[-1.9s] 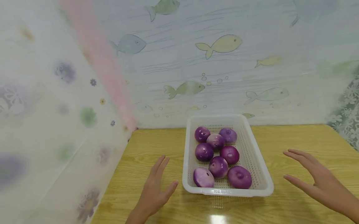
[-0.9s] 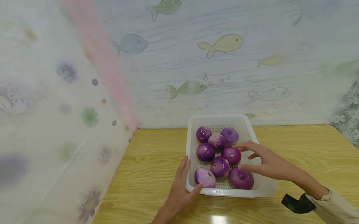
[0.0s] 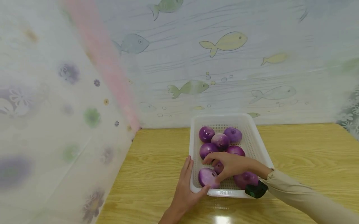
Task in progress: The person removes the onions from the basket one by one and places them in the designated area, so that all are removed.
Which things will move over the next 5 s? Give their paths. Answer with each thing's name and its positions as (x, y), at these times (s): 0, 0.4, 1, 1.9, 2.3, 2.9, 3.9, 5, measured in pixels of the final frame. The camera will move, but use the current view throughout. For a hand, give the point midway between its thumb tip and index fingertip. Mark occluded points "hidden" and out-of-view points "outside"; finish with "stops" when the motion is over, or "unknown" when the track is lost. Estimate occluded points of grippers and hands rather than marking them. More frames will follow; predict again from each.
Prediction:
pale purple-white onion: (209, 178) (208, 178) (209, 179) (212, 163) (222, 153) (239, 142) (264, 129) (274, 136)
right hand: (208, 173) (204, 179) (204, 179) (207, 164) (217, 154) (234, 142) (262, 129) (270, 135)

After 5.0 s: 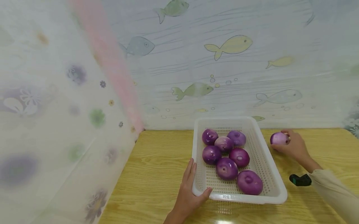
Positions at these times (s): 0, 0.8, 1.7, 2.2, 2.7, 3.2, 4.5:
right hand: (274, 139) (271, 139) (261, 134) (241, 145) (227, 156) (221, 163) (221, 176)

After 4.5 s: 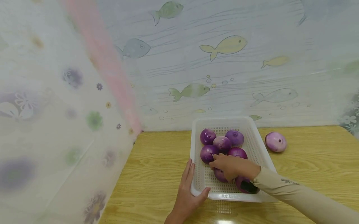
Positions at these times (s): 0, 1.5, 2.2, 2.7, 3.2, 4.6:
round glossy purple onion: (224, 172) (235, 151) (264, 141) (278, 137) (285, 135) (301, 140)
right hand: (220, 176) (228, 155) (255, 142) (271, 137) (279, 135) (295, 139)

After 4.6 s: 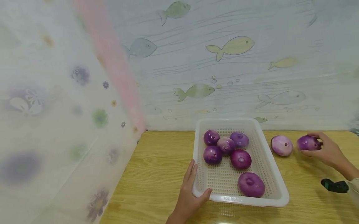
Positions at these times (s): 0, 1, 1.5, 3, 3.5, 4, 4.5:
right hand: (302, 143) (305, 142) (306, 142) (270, 145) (256, 155) (247, 165) (243, 173)

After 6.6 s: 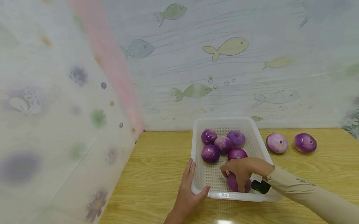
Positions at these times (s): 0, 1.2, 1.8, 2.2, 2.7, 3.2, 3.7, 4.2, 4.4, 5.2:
large flat purple onion: (239, 182) (252, 159) (275, 153) (286, 149) (301, 144) (316, 139) (325, 140) (333, 143) (334, 145) (330, 142)
right hand: (234, 185) (246, 160) (265, 152) (276, 148) (291, 142) (307, 136) (317, 134) (330, 136) (328, 137) (330, 135)

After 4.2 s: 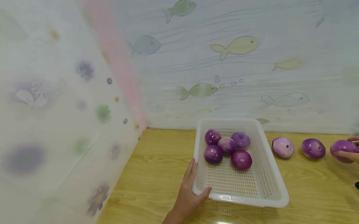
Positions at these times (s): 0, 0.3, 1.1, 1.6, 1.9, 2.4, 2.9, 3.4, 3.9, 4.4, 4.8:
right hand: (340, 143) (338, 144) (341, 141) (338, 137) (334, 132) (311, 130) (284, 136) (260, 146) (244, 155) (238, 157) (235, 160)

